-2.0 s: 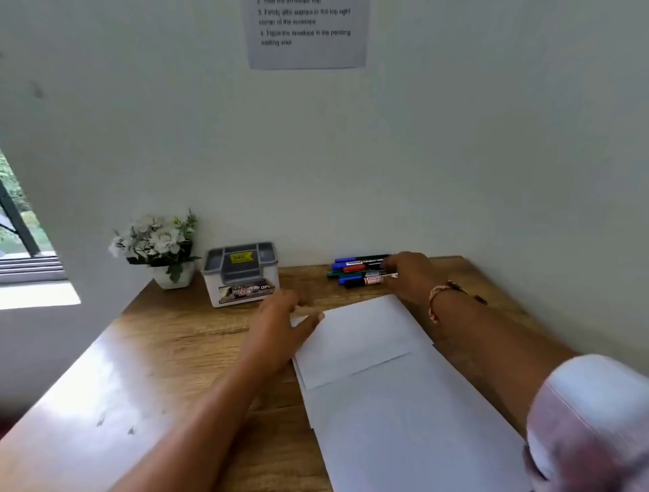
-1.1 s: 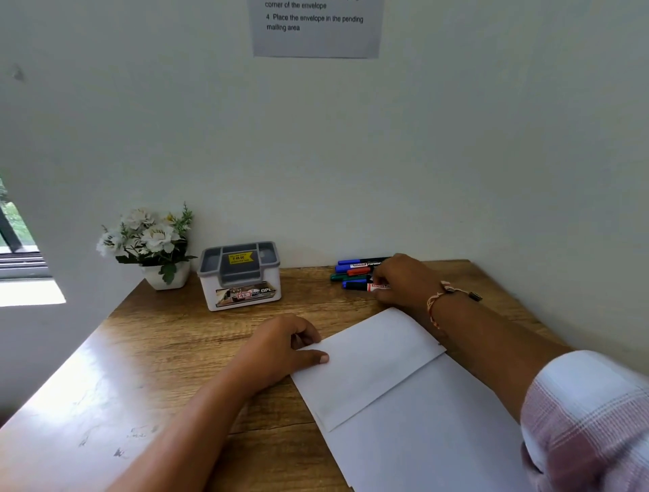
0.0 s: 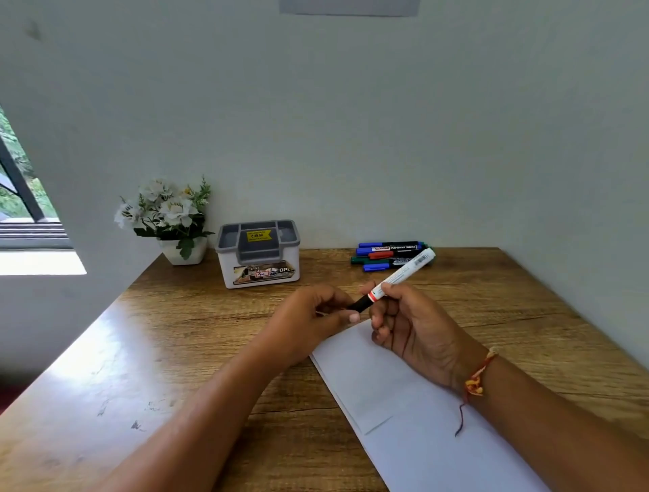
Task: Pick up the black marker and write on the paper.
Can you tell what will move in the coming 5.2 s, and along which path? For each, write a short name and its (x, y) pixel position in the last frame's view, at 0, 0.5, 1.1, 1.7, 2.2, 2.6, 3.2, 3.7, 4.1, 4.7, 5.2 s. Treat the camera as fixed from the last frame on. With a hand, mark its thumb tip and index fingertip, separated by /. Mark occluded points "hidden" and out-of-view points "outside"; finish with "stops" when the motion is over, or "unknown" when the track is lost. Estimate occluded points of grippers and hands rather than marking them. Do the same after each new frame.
white-barreled black marker: (396, 278) (402, 304) (397, 307) (401, 304) (392, 317) (379, 327) (369, 331) (374, 318) (367, 331) (360, 338) (360, 338)
black marker cap: (360, 303) (350, 308) (349, 310) (351, 306) (301, 320) (298, 323) (299, 323) (300, 328) (300, 327) stops
left hand: (356, 315)/(360, 308) (363, 315)/(371, 302) (358, 317)/(372, 299) (351, 309)/(364, 292) (328, 339)/(328, 336) (318, 347)/(327, 340) (315, 341)/(325, 338) (322, 368)/(324, 342) (319, 364)/(324, 342) (315, 344)/(325, 341) (315, 344)/(325, 341)
right hand: (378, 286)/(356, 291) (373, 281)/(350, 304) (365, 296)/(348, 304) (370, 292)/(350, 298) (349, 310)/(345, 315) (338, 325)/(333, 328) (329, 329)/(329, 340) (336, 313)/(333, 330) (330, 330)/(330, 340) (322, 341)/(324, 349) (323, 344)/(328, 353)

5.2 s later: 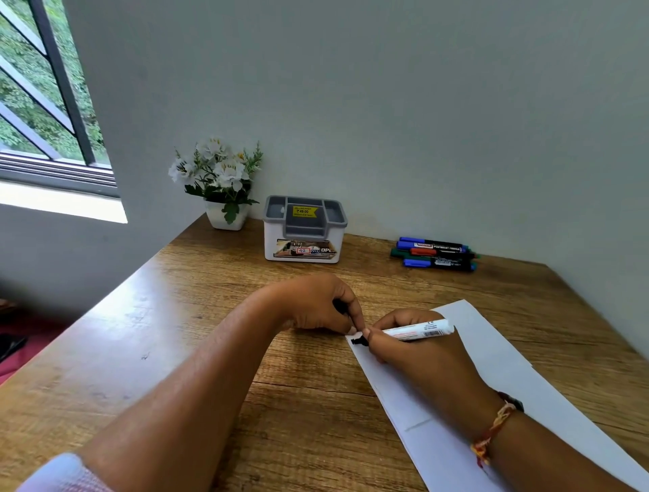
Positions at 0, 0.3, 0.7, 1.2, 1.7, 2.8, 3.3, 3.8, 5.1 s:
white-barreled black marker: (407, 332) (409, 331) (410, 330) (413, 330) (416, 329) (420, 328) (423, 327) (426, 324) (429, 324)
right hand: (367, 331)/(370, 341) (371, 331)/(372, 340) (372, 331)/(373, 339) (374, 329)/(376, 337) (377, 327)/(378, 334) (382, 326)/(385, 334) (387, 324)/(387, 330) (388, 322)/(388, 330) (395, 323)/(395, 330)

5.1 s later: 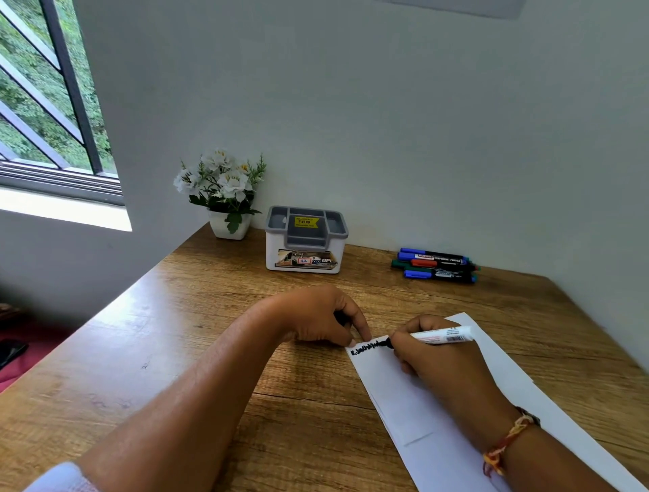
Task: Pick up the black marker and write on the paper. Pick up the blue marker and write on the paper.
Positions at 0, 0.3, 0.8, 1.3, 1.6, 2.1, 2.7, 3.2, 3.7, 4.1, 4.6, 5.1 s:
white-barreled black marker: (429, 337) (430, 337) (430, 338) (445, 324) (448, 304) (443, 304) (433, 304) (417, 269) (295, 230) (313, 236) (308, 230) (308, 230)
black marker cap: (343, 318) (343, 318) (343, 317) (346, 294) (358, 287) (368, 293) (384, 298) (369, 261) (278, 216) (304, 224) stops
left hand: (355, 342)/(373, 338) (357, 343)/(373, 337) (356, 342)/(373, 337) (354, 310)/(363, 294) (372, 300)/(365, 285) (378, 309)/(375, 296) (389, 310)/(391, 301) (379, 268)/(380, 257) (297, 219)/(284, 199) (300, 233)/(298, 215) (390, 265)/(387, 256) (418, 279)/(414, 269)
right hand: (394, 335)/(395, 342) (395, 336)/(395, 343) (394, 337)/(395, 341) (406, 305)/(407, 309) (427, 285)/(411, 285) (425, 285)/(408, 295) (418, 291)/(404, 298) (434, 275)/(411, 269) (395, 303)/(392, 299) (389, 310)/(386, 304) (403, 323)/(400, 316) (397, 333)/(400, 325)

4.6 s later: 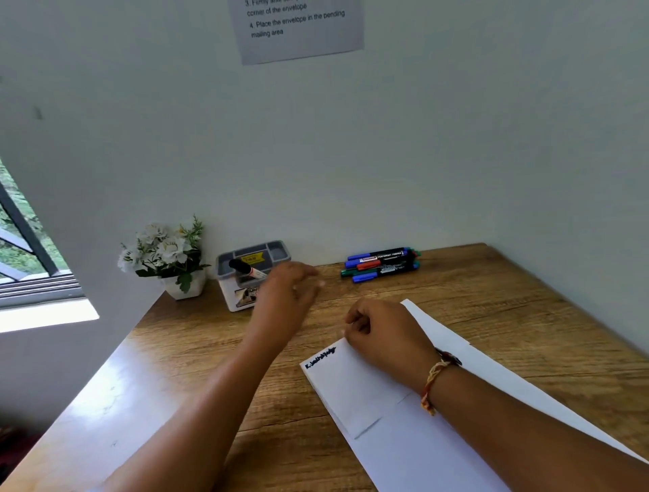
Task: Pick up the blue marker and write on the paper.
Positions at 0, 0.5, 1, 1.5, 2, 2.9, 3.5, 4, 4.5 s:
slim blue marker: (385, 271) (387, 272) (358, 283) (381, 300) (377, 306) (384, 326) (381, 323) (378, 326) (375, 328)
blue marker cap: (364, 277) (368, 277) (340, 290) (348, 315) (341, 317) (310, 319) (302, 340) stops
left hand: (319, 280)/(317, 273) (364, 281)/(360, 273) (331, 289)/(333, 294) (336, 324)/(339, 316) (335, 321)/(347, 304) (314, 315)/(312, 314) (330, 373)/(335, 340) stops
right hand: (346, 327)/(344, 322) (345, 338)/(347, 330) (346, 334)/(345, 326) (344, 284)/(345, 314) (344, 298)/(333, 311) (350, 328)/(340, 326) (347, 329)/(343, 334) (344, 342)/(342, 344) (342, 342)/(342, 344)

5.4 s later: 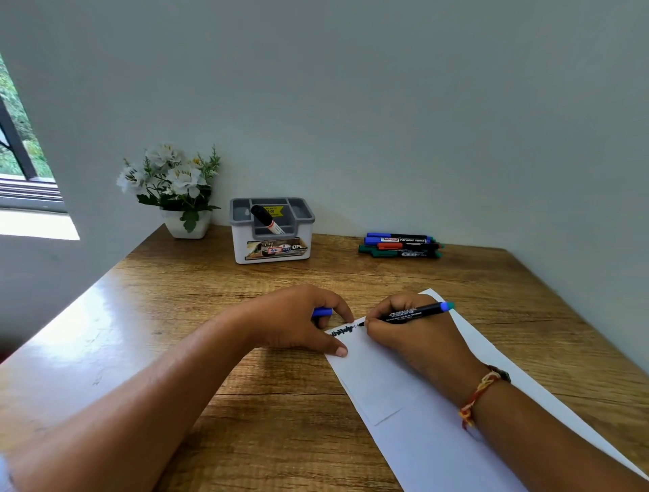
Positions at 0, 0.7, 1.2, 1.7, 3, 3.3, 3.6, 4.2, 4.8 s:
slim blue marker: (409, 314) (413, 313) (413, 313) (414, 310) (417, 310) (418, 308) (419, 308) (421, 307) (435, 291)
blue marker cap: (322, 312) (322, 313) (322, 312) (322, 312) (322, 313) (323, 312) (322, 312) (322, 312) (335, 290)
left hand: (349, 349)/(357, 320) (348, 348)/(358, 319) (349, 348)/(357, 319) (349, 347)/(357, 319) (348, 348)/(357, 318) (348, 348)/(357, 319) (348, 348)/(356, 319) (348, 347)/(357, 318) (338, 300)/(343, 289)
right hand: (367, 322)/(366, 325) (370, 320)/(369, 323) (372, 320)/(372, 322) (374, 319)/(373, 321) (378, 319)/(377, 321) (381, 317)/(379, 318) (380, 316)/(379, 318) (383, 318)/(381, 318) (403, 278)/(384, 284)

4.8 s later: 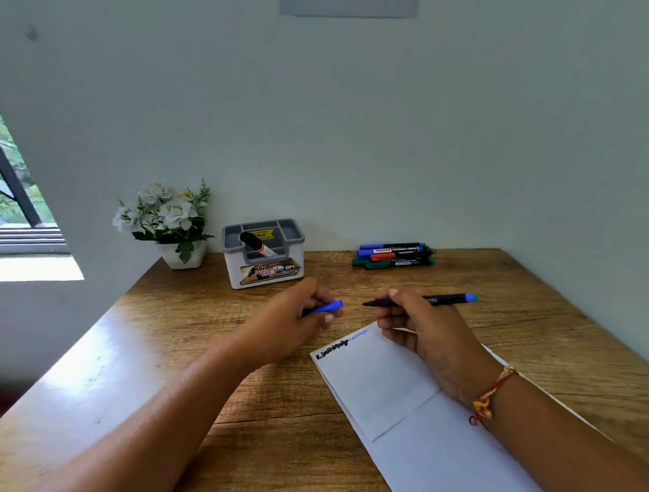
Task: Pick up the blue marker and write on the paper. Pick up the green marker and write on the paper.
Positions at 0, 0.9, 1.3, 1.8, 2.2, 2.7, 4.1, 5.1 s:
slim blue marker: (423, 300) (387, 308) (391, 307) (295, 229) (280, 219) (294, 234) stops
blue marker cap: (327, 307) (348, 317) (354, 317) (272, 228) (267, 206) (294, 233) stops
slim green marker: (399, 263) (399, 263) (399, 263) (399, 263) (399, 263) (399, 263) (399, 289) (428, 289)
green marker cap: (376, 265) (376, 265) (376, 265) (376, 265) (376, 265) (376, 265) (361, 296) (335, 303)
left hand: (331, 318)/(334, 306) (353, 324)/(357, 318) (353, 325)/(361, 319) (284, 230)/(279, 222) (279, 212)/(263, 194) (330, 258)/(330, 252) (351, 305)/(356, 299) (349, 303)/(361, 300)
right hand: (391, 290)/(374, 298) (377, 293)/(367, 305) (378, 297)/(367, 306) (373, 286)/(359, 310) (362, 299)/(360, 329) (361, 320)/(362, 319) (386, 270)/(374, 308) (404, 280)/(382, 295)

